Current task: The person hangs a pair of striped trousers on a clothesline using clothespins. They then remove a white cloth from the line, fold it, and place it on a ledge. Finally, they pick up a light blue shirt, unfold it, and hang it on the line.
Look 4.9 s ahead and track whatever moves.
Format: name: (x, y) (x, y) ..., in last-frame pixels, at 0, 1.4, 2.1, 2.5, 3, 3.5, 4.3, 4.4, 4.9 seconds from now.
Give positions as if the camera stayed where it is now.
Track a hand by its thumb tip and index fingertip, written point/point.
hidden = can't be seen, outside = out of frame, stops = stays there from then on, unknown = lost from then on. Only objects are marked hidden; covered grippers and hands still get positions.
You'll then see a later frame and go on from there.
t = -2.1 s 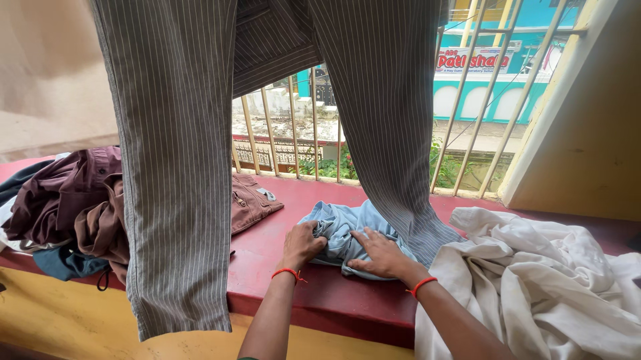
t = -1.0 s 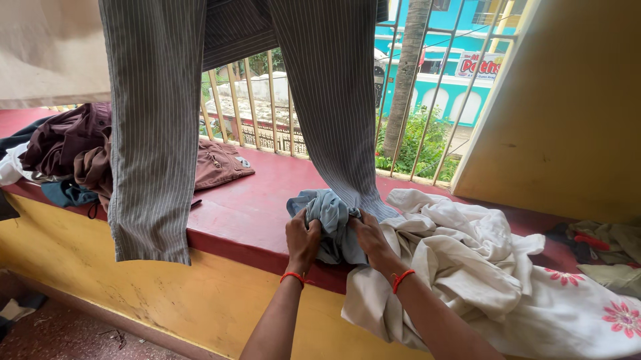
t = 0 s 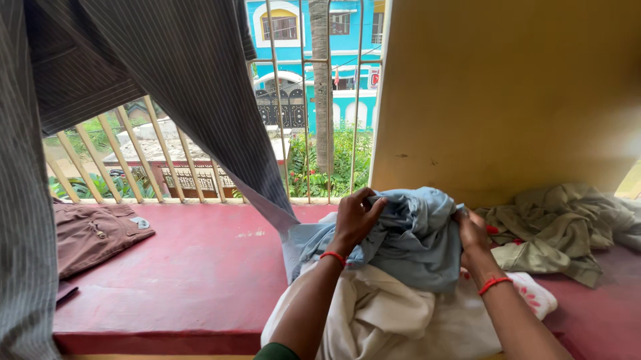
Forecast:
light blue shirt: (401, 236) (413, 251) (414, 255) (421, 250) (410, 247) (409, 244) (423, 232) (426, 232) (433, 227)
left hand: (385, 200)/(375, 201) (412, 216)/(395, 214) (378, 234)/(379, 230) (447, 217)/(432, 198) (402, 209)/(407, 206) (389, 185)/(391, 194) (408, 229)/(388, 226) (404, 223)/(390, 220) (430, 197)/(414, 197)
right hand: (456, 213)/(446, 212) (447, 231)/(441, 232) (480, 238)/(474, 231) (480, 194)/(461, 180) (445, 215)/(448, 191) (440, 210)/(437, 206) (504, 176)/(503, 166) (517, 176)/(522, 167) (515, 188)/(531, 162)

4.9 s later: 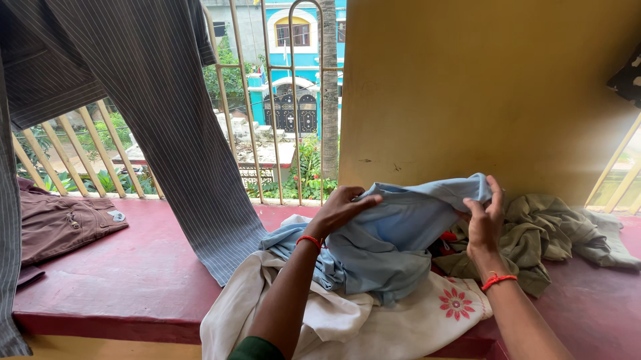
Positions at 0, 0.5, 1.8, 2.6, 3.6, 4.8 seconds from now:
light blue shirt: (385, 236) (392, 224) outside outside outside (435, 187)
left hand: (377, 205)/(367, 205) (339, 192)/(344, 188) outside outside/(451, 347) (305, 270)/(293, 248) (261, 31)/(255, 11)
right hand: (468, 200)/(487, 176) (474, 198)/(513, 165) outside outside (607, 225)/(590, 212) (557, 94)/outside

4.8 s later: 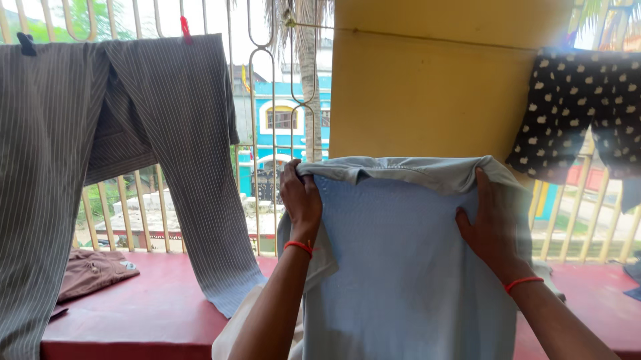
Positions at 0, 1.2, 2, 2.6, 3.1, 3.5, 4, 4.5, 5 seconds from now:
light blue shirt: (401, 260) (364, 118) (374, 101) (378, 108) (389, 108) (390, 109) (393, 112) (400, 118) (401, 120)
left hand: (302, 171)/(298, 159) (324, 91)/(306, 61) (363, 47)/(326, 31) (361, 52)/(361, 50) (382, 62)/(375, 58) (376, 54)/(377, 49) (398, 85)/(390, 68) (390, 69)/(382, 59) (419, 81)/(413, 75)
right hand: (458, 210)/(482, 169) (411, 105)/(423, 79) (409, 68)/(421, 43) (410, 76)/(413, 61) (410, 75)/(415, 67) (410, 76)/(415, 77) (409, 77)/(412, 77) (423, 79)/(432, 71) (424, 85)/(430, 74)

